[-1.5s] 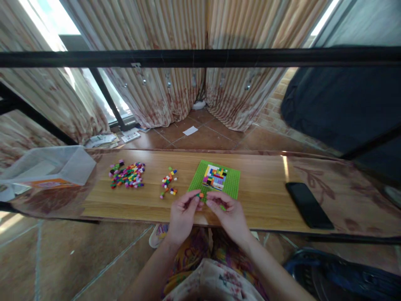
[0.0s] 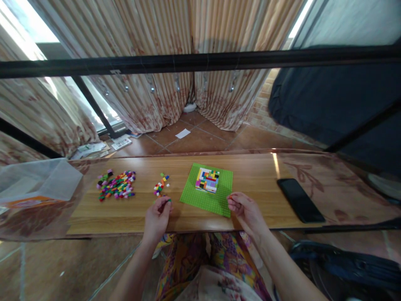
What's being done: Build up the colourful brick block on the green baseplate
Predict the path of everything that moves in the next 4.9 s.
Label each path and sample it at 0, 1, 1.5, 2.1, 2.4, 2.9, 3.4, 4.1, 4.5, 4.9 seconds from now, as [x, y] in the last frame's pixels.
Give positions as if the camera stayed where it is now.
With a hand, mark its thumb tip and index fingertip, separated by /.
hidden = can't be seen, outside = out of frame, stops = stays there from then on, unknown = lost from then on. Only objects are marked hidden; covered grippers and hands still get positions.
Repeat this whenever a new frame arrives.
small green brick: [169, 201] [169, 201] hidden hidden hidden hidden [177, 208] [180, 206] hidden hidden
left hand: [172, 202]/[171, 201] [170, 204]/[171, 201] [170, 204]/[171, 200] [170, 205]/[171, 201] [169, 205]/[171, 200] [169, 204]/[170, 200] [177, 210]/[178, 206] [179, 209]/[183, 204] [179, 208]/[183, 202] [179, 205]/[183, 200]
right hand: [232, 196]/[232, 196] [215, 175]/[211, 177] [211, 176]/[205, 175] [209, 176]/[207, 172] [207, 177]/[207, 175] [207, 177]/[206, 175] [225, 193]/[223, 188] [231, 209]/[231, 202] [230, 207]/[229, 201] [229, 206]/[228, 199]

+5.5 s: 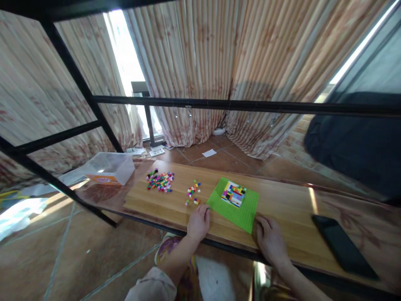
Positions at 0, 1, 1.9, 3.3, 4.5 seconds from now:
left hand: [208, 212]/[212, 209] [221, 189]/[222, 188] [232, 187]/[236, 183] [223, 183]/[225, 181] [223, 184]/[225, 182]
right hand: [258, 225]/[255, 220] [242, 194]/[240, 188] [235, 187]/[234, 182] [245, 186]/[243, 183] [238, 187]/[236, 183]

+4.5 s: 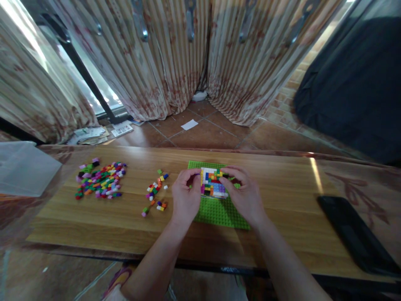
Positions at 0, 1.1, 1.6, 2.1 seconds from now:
black smartphone: [356, 234] [356, 234] [356, 224] [345, 220]
right hand: [222, 178]/[219, 172] [225, 171]/[223, 166] [329, 204]/[365, 195] [330, 219]/[362, 204]

